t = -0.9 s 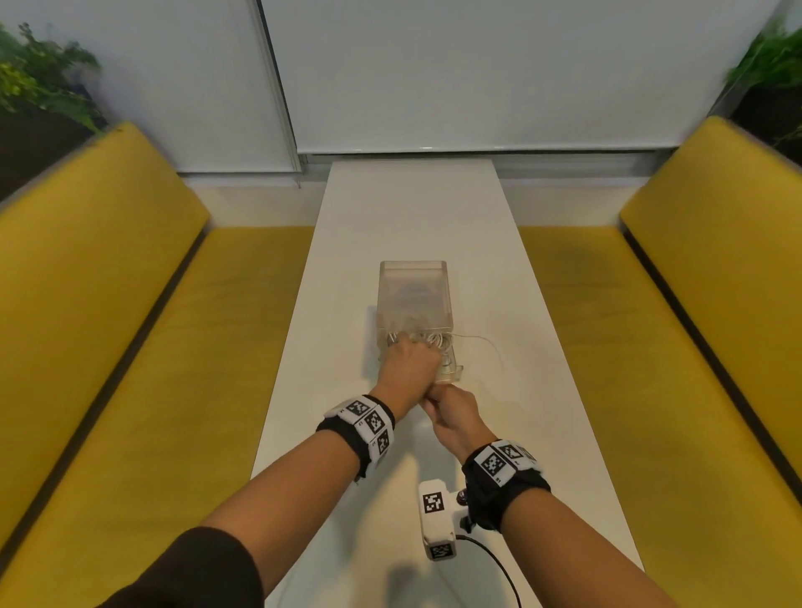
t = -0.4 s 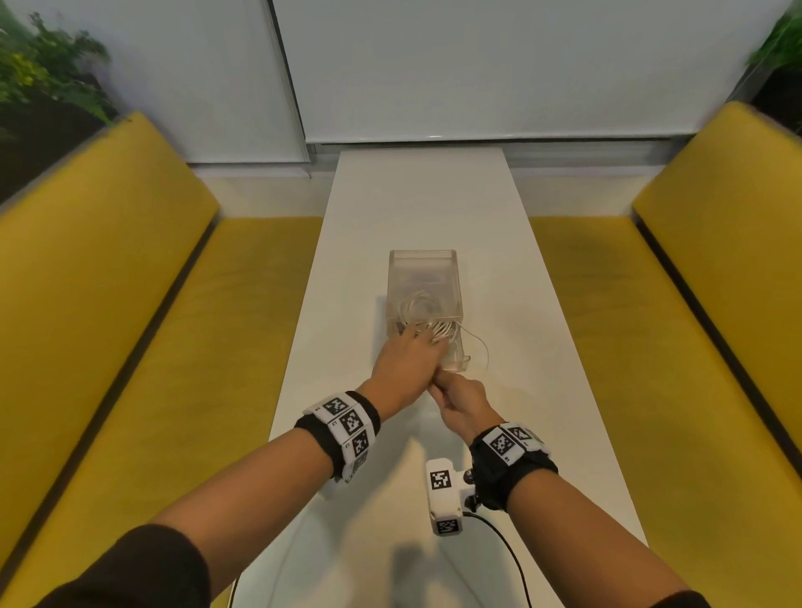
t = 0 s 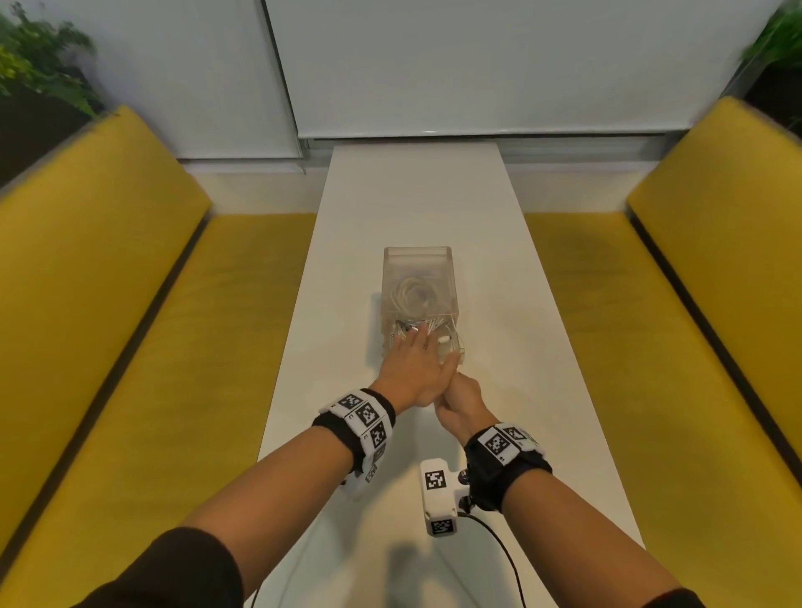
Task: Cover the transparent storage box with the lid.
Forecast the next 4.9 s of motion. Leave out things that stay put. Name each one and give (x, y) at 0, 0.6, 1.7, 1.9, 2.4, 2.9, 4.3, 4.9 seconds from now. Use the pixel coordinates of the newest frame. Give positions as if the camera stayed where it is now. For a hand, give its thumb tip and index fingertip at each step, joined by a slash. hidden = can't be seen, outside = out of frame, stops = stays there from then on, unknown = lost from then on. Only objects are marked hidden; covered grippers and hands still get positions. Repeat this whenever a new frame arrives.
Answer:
coiled white cable: (426, 326) (422, 318) (428, 323) (428, 324) (424, 326) hidden (422, 306) (422, 306)
transparent storage box drawer: (427, 343) (427, 343) (427, 343) (427, 343) (422, 341) hidden hidden (421, 316)
left hand: (453, 352)/(433, 330) (470, 345)/(438, 353) (420, 355)/(412, 363) (418, 354)/(415, 347) (373, 394)/(369, 405) unknown

